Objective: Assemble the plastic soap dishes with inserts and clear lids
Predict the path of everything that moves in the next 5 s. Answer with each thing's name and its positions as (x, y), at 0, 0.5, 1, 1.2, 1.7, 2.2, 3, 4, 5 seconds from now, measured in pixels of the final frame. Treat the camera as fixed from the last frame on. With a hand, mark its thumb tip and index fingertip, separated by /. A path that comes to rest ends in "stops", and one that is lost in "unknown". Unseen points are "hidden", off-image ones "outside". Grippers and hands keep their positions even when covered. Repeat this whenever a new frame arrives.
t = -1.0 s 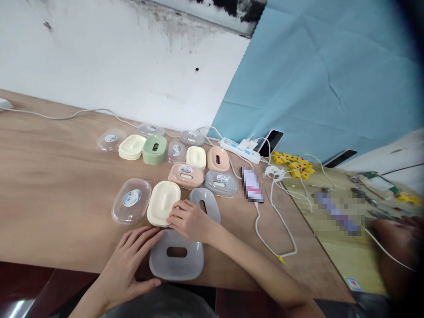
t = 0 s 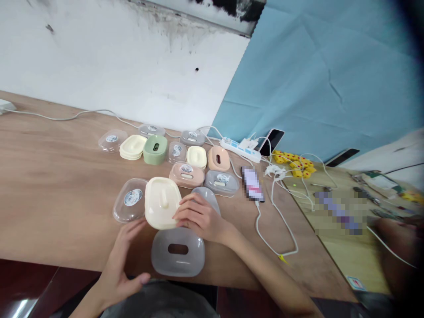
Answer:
gray soap dish shell: (178, 253) (178, 253) (187, 253) (203, 234) (193, 245) (185, 238) (161, 253) (148, 244) (150, 232)
cream soap dish insert: (163, 203) (133, 238) (127, 237) (162, 245) (181, 247) (175, 239) (162, 251) (148, 242) (149, 231)
cream soap dish insert: hidden (166, 202) (166, 202) (166, 202) (166, 202) (166, 202) (166, 202) (177, 207) (197, 225)
left hand: (150, 265)/(144, 220) (110, 238)/(130, 217) (123, 244)/(135, 218) (161, 256)/(161, 221) (181, 263)/(173, 216) (180, 280)/(175, 225) (156, 275)/(161, 230) (134, 261)/(144, 229) (140, 253)/(151, 226)
right hand: (177, 221)/(175, 221) (173, 281)/(182, 226) (181, 284)/(188, 224) (211, 236)/(203, 214) (197, 245)/(190, 216) (171, 269)/(180, 218) (158, 288)/(158, 236) (187, 228)/(189, 222) (203, 240)/(204, 208)

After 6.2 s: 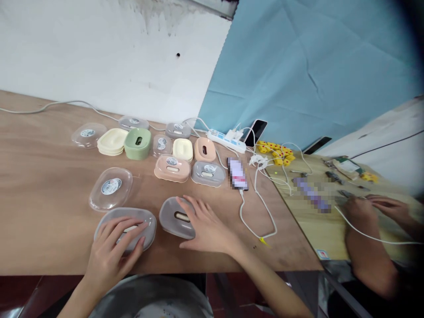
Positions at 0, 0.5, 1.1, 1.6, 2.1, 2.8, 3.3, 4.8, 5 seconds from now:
gray soap dish shell: (125, 229) (125, 229) (125, 229) (131, 230) (164, 201) (159, 200) (154, 204) (153, 215) (155, 213)
cream soap dish insert: (127, 229) (127, 229) (127, 229) (130, 229) (163, 201) (160, 201) (156, 203) (156, 213) (157, 210)
gray soap dish shell: (179, 217) (194, 213) (176, 237) (196, 210) (205, 202) stops
cream soap dish insert: (182, 216) (179, 216) (162, 234) (199, 210) (206, 202) stops
clear lid with sticker: (111, 188) (111, 188) (111, 188) (111, 188) (111, 188) (112, 185) (116, 190) (153, 207) (156, 202)
left hand: (137, 236)/(147, 226) (163, 242)/(158, 213) (171, 259)/(167, 213) (130, 252)/(138, 207) (164, 220)/(170, 185) (125, 196)/(99, 176) (122, 205)/(103, 174) (140, 246)/(150, 196) (142, 234)/(145, 194)
right hand: (185, 242)/(177, 199) (189, 248)/(193, 192) (171, 292)/(168, 223) (201, 231)/(200, 191) (212, 227)/(208, 185) (167, 227)/(164, 181) (163, 227)/(173, 178) (171, 232)/(178, 189) (174, 223)/(179, 186)

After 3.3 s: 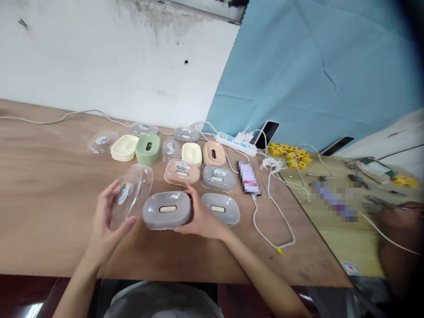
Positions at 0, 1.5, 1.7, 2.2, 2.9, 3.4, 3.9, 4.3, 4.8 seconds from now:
gray soap dish shell: (167, 210) (169, 224) (170, 222) (166, 226) (166, 205) (172, 204) stops
cream soap dish insert: (168, 209) (169, 220) (170, 217) (167, 222) (168, 205) stops
gray soap dish shell: (220, 209) (220, 209) (220, 209) (220, 209) (220, 209) (218, 208) (218, 209) (216, 221) (201, 248)
cream soap dish insert: (217, 208) (217, 208) (217, 208) (217, 208) (217, 208) (221, 208) (218, 209) (216, 217) (199, 242)
clear lid with sticker: (131, 196) (167, 215) (169, 209) (166, 214) (167, 202) (170, 201) stops
clear lid with sticker: hidden (127, 194) (127, 194) (127, 194) (127, 191) (127, 190) (140, 199) (159, 212) (194, 239)
left hand: (136, 211)/(119, 181) (155, 254)/(163, 203) (156, 241)/(158, 201) (149, 232)/(156, 207) (136, 198)/(119, 174) (139, 198)/(119, 180) unknown
right hand: (176, 234)/(184, 183) (184, 240)/(190, 195) (188, 231)/(191, 193) (184, 238)/(184, 198) (178, 224)/(184, 205) (207, 229)/(212, 186) (225, 230)/(231, 196) (237, 241)/(224, 197) (224, 266)/(204, 208)

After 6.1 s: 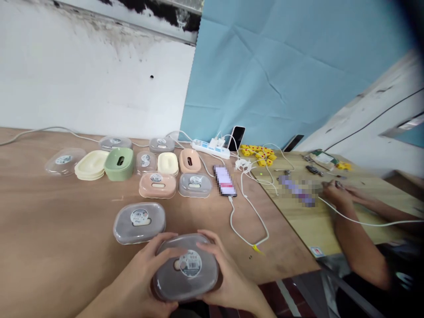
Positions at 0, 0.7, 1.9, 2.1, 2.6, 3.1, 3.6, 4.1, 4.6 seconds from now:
gray soap dish shell: (139, 223) (141, 219) (117, 189) stops
gray soap dish shell: (186, 268) (190, 223) (142, 217) (131, 223) (95, 228) (82, 208) (67, 186) stops
cream soap dish insert: (185, 264) (190, 222) (142, 216) hidden hidden hidden hidden (72, 186) (72, 186)
clear lid with sticker: (139, 219) (142, 217) (117, 185) stops
clear lid with sticker: (187, 265) (192, 220) (143, 214) (132, 220) (94, 226) (80, 205) (66, 182) stops
left hand: (164, 300)/(186, 253) (139, 232)/(154, 207) (114, 198)/(120, 178) (112, 218)/(113, 188) (92, 245)/(100, 218) unknown
right hand: (199, 298)/(196, 244) (198, 240)/(201, 212) (156, 233)/(148, 210) (145, 238)/(136, 213) (145, 248)/(135, 227) (150, 246)/(137, 230) (190, 164)/(196, 151) unknown

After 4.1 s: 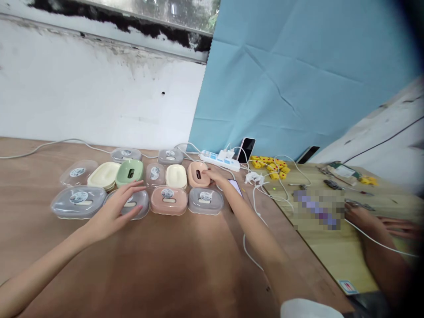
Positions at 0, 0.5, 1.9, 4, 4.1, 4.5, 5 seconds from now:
pink soap dish shell: (198, 174) (198, 174) (204, 241) (208, 240) stops
cream soap dish insert: (176, 176) (176, 176) (176, 176) hidden (179, 173) (198, 157) (172, 247)
cream soap dish insert: hidden hidden hidden hidden (180, 183) (197, 169) hidden
stack of clear lids: (155, 174) (155, 174) (155, 174) (157, 174) (158, 173) (163, 160) (111, 232)
left hand: (142, 204)/(147, 190) (159, 195)/(160, 186) (195, 277)/(191, 222) (163, 169)/(160, 167) (162, 171)/(161, 166) (168, 155)/(168, 146) (116, 211)/(124, 194)

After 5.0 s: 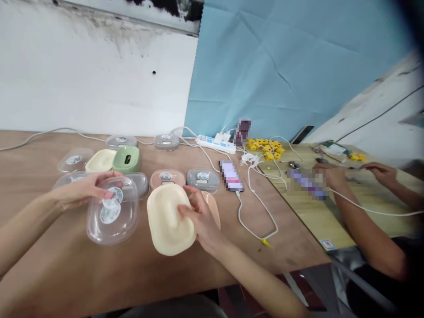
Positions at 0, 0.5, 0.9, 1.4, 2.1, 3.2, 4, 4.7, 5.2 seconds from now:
pink soap dish shell: (211, 209) (211, 209) (211, 209) (211, 209) (203, 212) (210, 209) (184, 227) (184, 213) (178, 221)
cream soap dish insert: (171, 218) (163, 221) (164, 222) (163, 217) (163, 216) (163, 216) (161, 217) (162, 215) (163, 227)
stack of clear lids: (113, 210) (127, 229) (126, 230) (121, 226) (117, 228) stops
left hand: (115, 191)/(122, 177) (132, 213)/(135, 202) (128, 231)/(119, 200) (123, 248)/(121, 210) (165, 280)/(178, 274) (156, 242)/(163, 235) (156, 242)/(153, 227) (156, 216)/(144, 199) (165, 239)/(164, 222)
right hand: (179, 204)/(183, 188) (170, 213)/(171, 198) (162, 235)/(177, 203) (161, 243)/(174, 204) (196, 223)/(206, 198) (206, 222)/(215, 199) (179, 255)/(194, 214) (182, 226)/(188, 204) (172, 251)/(190, 208)

